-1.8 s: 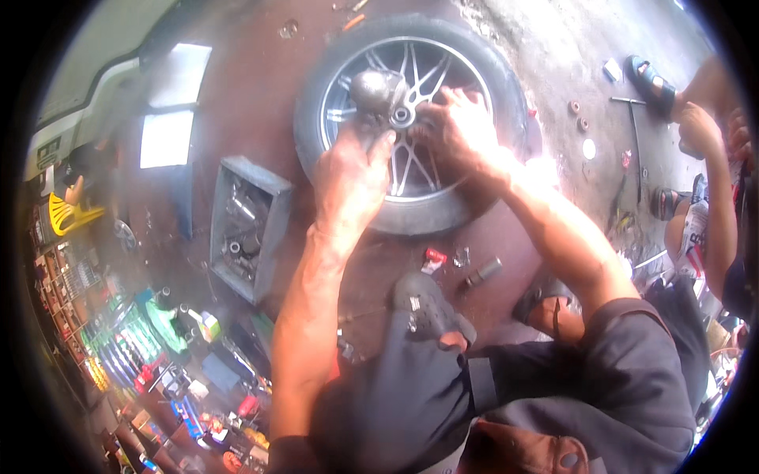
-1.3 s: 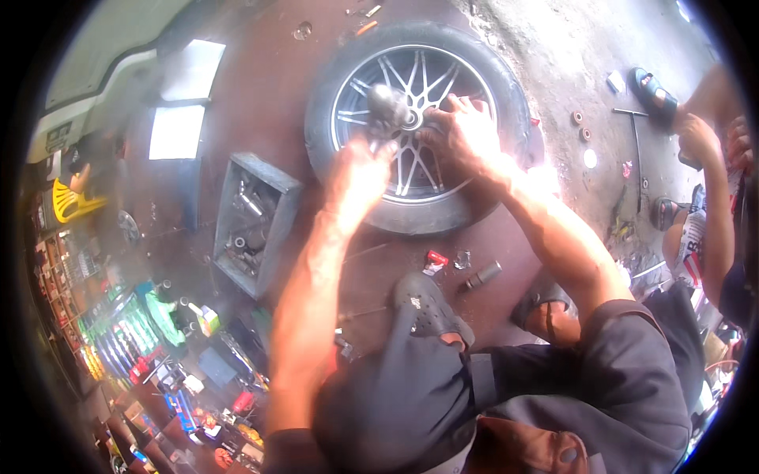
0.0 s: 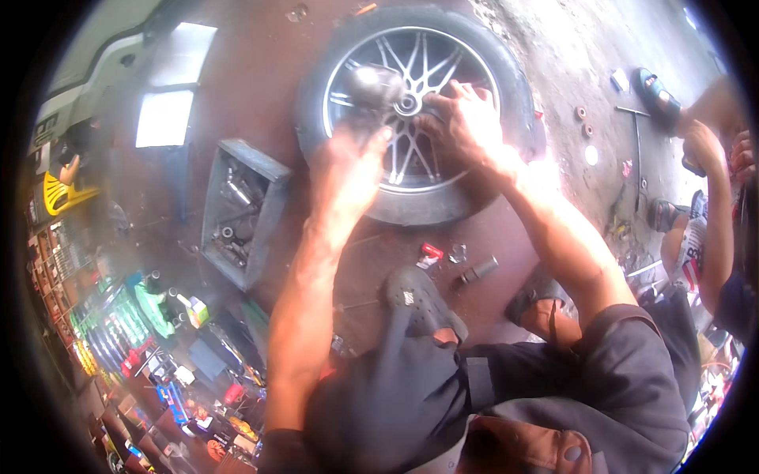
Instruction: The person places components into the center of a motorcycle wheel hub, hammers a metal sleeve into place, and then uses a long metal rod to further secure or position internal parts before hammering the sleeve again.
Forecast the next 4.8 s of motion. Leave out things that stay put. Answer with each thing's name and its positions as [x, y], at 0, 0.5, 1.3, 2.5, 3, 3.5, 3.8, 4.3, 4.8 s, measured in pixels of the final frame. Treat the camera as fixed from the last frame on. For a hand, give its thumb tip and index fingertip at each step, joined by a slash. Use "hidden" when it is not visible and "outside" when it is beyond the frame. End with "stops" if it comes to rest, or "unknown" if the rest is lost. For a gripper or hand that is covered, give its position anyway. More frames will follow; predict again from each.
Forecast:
ball-peen hammer: [369, 109] [318, 200] [324, 195] [332, 158] [367, 99] [313, 87] [228, 82] [278, 183] [344, 296]
metal socket sleeve: [478, 270] [457, 204] [408, 85] [399, 94] [405, 103] [398, 95] [405, 93] [490, 65] hidden
left hand: [384, 129]/[369, 121] [345, 195]/[342, 204] [345, 196]/[346, 206] [348, 170]/[336, 161] [381, 97]/[348, 91] [339, 106]/[331, 99] [275, 28]/[276, 78] [304, 189]/[289, 175] [380, 307]/[356, 304]
right hand: [421, 121]/[428, 101] [486, 274]/[480, 263] [410, 95]/[411, 72] [401, 119]/[401, 74] [398, 107]/[398, 77] [401, 110]/[402, 65] [408, 102]/[407, 73] [471, 88]/[473, 67] [484, 281]/[475, 273]

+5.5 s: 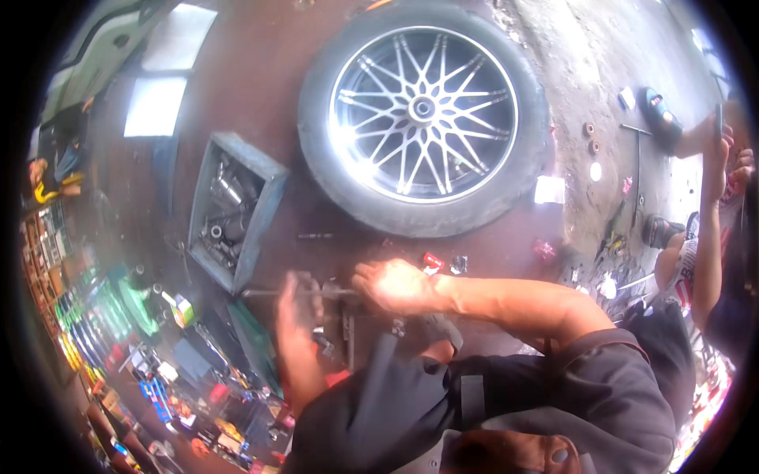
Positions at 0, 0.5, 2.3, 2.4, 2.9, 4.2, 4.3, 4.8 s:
ball-peen hammer: [347, 326] [347, 326] [347, 326] [347, 326] [347, 326] [335, 158] [349, 139] [369, 90]
metal socket sleeve: hidden [497, 298] hidden hidden [460, 310] [417, 102] [419, 105] [418, 108]
long metal rod: [314, 292] [244, 144] [272, 270] [271, 272] hidden hidden hidden hidden
left hand: [287, 270]/[305, 277] [182, 96]/[238, 122] [231, 273]/[246, 275] [235, 282]/[250, 284] [344, 326]/[328, 317] [358, 167]/[342, 148] [366, 145]/[349, 124] [396, 115]/[366, 104]
right hand: [371, 296]/[370, 281] [414, 227]/[408, 206] [485, 296]/[472, 285] [490, 296]/[477, 287] [476, 299]/[469, 279] [424, 110]/[421, 79] [423, 112]/[420, 81] [421, 117]/[420, 83]

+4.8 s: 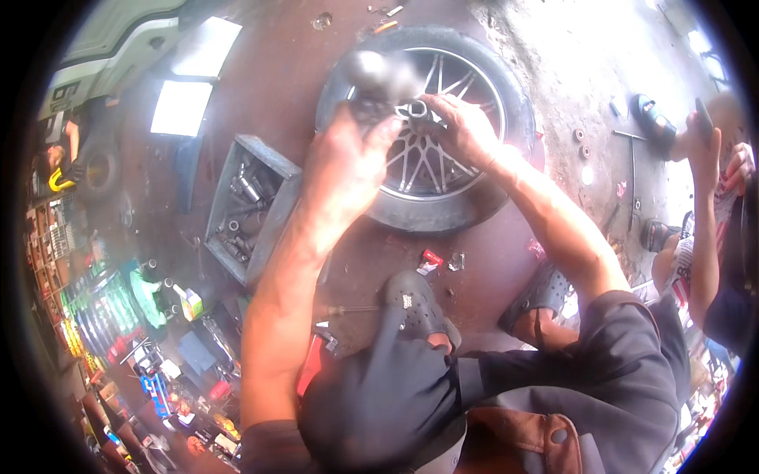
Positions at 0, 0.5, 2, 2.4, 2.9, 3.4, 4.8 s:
ball-peen hammer: [376, 97] [310, 203] [350, 287] stops
metal socket sleeve: [419, 114] [482, 88] hidden hidden hidden hidden hidden
long metal rod: hidden hidden hidden hidden [315, 207] [373, 94] [458, 46]
left hand: [398, 118]/[375, 110] [327, 205]/[319, 203] [309, 241]/[313, 252] [293, 262]/[277, 253] [294, 259]/[289, 247] [292, 155]/[294, 151] [423, 105]/[418, 103]
right hand: [425, 123]/[423, 95] [466, 103]/[470, 82] [452, 297]/[436, 284] [453, 286]/[440, 269] [330, 246]/[315, 230] [375, 199]/[366, 152] [413, 255]/[393, 233]

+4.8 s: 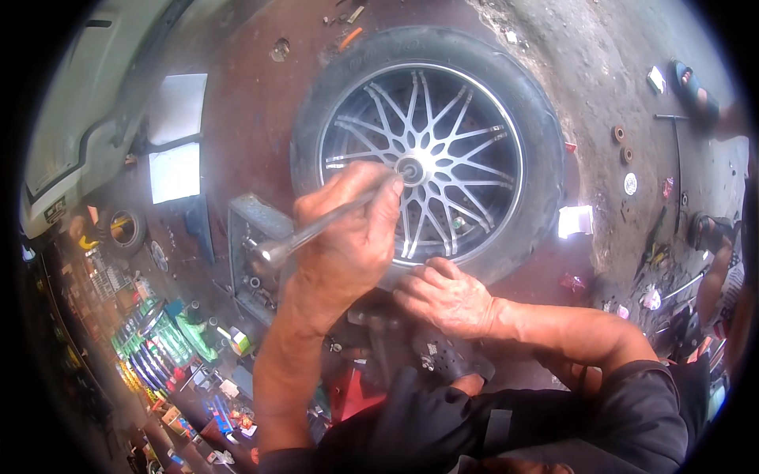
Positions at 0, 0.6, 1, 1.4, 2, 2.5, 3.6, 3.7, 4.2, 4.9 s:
ball-peen hammer: [377, 332] [377, 332] [377, 332] [377, 332] hidden hidden [375, 326] [381, 324] [355, 325] [387, 186]
long metal rod: [332, 218] [279, 257] [327, 334] [303, 342] stops
small round bearing ring: hidden hidden hidden hidden [390, 187] [405, 173] stops
left hand: [391, 177]/[386, 169] [203, 264]/[225, 257] [322, 325]/[337, 330] [324, 298]/[328, 294] [396, 186]/[405, 173] [413, 181]/[412, 166] [381, 328]/[362, 319] [391, 339]/[372, 330] [368, 342]/[359, 335] [396, 202]/[371, 191]
right hand: [428, 312]/[403, 293] [445, 343]/[421, 330] [577, 201]/[570, 187] [580, 169]/[577, 154] [416, 168]/[415, 163] [433, 159]/[437, 148] [441, 153]/[452, 127] [433, 166]/[444, 128] [421, 172]/[435, 125] [421, 178]/[438, 136]

